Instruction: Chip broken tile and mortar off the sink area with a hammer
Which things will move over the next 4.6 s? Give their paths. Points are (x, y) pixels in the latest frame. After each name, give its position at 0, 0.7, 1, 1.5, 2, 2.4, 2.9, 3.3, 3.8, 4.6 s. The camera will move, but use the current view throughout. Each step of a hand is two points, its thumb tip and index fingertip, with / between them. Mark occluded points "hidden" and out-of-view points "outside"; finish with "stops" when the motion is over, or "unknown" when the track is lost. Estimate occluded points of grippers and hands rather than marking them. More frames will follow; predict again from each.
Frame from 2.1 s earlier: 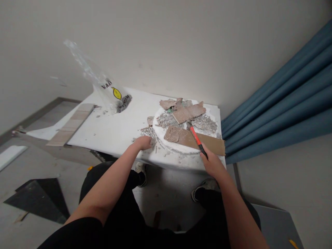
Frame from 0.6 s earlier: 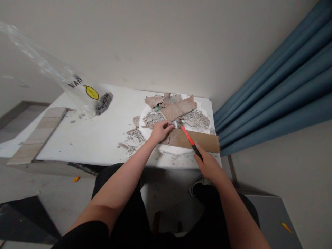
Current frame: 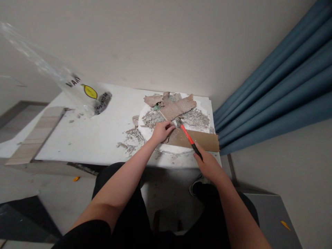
left hand: (174, 127)/(173, 128) (175, 130)/(173, 121) (175, 130)/(173, 121) (175, 130)/(173, 121) (175, 130)/(173, 121) (175, 130)/(173, 121) (175, 132)/(172, 117) (170, 131)/(171, 117) (176, 148)/(174, 120) (175, 148)/(174, 121)
right hand: (195, 154)/(194, 142) (194, 158)/(192, 143) (194, 158)/(192, 144) (195, 158)/(194, 143) (195, 158)/(193, 144) (193, 159)/(192, 144) (194, 159)/(193, 145) (194, 159)/(193, 145) (193, 161)/(192, 146) (191, 160)/(191, 146)

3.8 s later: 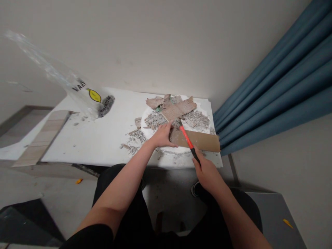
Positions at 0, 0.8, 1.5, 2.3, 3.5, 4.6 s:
hammer with red and black handle: (188, 140) (187, 140) (200, 137) (195, 138) stops
left hand: (178, 148)/(175, 121) (177, 148)/(175, 122) (163, 131)/(159, 115) (134, 149)/(135, 147) (176, 131)/(176, 129) (184, 135)/(181, 134)
right hand: (195, 159)/(194, 146) (193, 159)/(193, 146) (203, 152)/(201, 140) (199, 152)/(199, 141) stops

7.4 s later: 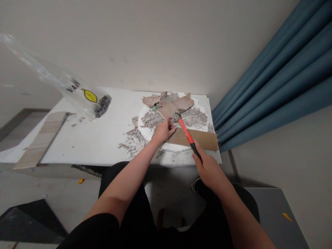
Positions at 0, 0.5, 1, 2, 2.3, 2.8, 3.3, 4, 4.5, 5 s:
left hand: (175, 128)/(173, 119) (174, 129)/(172, 117) (157, 122)/(156, 111) (149, 141)/(148, 137) (150, 142)/(148, 138) (144, 123)/(144, 122) (174, 121)/(172, 122) (176, 125)/(173, 126) (177, 127)/(176, 128) (178, 127)/(175, 129)

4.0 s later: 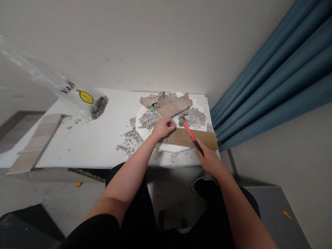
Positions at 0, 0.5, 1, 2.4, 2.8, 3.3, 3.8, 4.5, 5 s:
left hand: (174, 127)/(172, 128) (176, 128)/(174, 129) (176, 129)/(174, 131) (175, 130)/(174, 130) (166, 122)/(167, 121) (175, 147)/(175, 126) (165, 133)/(162, 117) (132, 145)/(129, 143) (146, 151)/(141, 152)
right hand: (197, 151)/(195, 139) (197, 151)/(196, 139) (198, 155)/(196, 140) (196, 156)/(194, 142) (194, 158)/(192, 144) (198, 151)/(197, 138) (199, 148)/(197, 135) (196, 151)/(194, 140) (196, 151)/(193, 140)

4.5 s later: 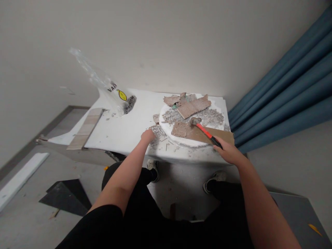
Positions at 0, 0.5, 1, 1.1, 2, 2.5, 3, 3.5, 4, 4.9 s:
hammer with red and black handle: (207, 134) (207, 134) (217, 136) (217, 137) (212, 138) (212, 137) (218, 133) (215, 134) (212, 134) (208, 136)
left hand: (155, 137)/(152, 135) (166, 143)/(162, 144) (160, 138)/(158, 137) (160, 130)/(159, 128) (195, 122)/(193, 123) (195, 122)/(193, 123) (196, 125)/(195, 119) (195, 126)/(194, 119) (195, 126)/(195, 119) (187, 122)/(190, 112)

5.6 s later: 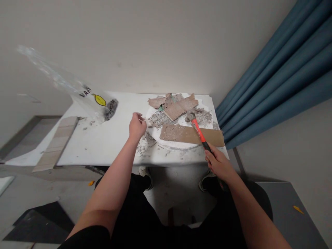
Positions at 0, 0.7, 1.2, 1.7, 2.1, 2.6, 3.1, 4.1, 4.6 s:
left hand: (143, 123)/(142, 117) (149, 143)/(149, 142) (147, 140)/(146, 138) (181, 128)/(181, 129) (187, 125)/(185, 128) stops

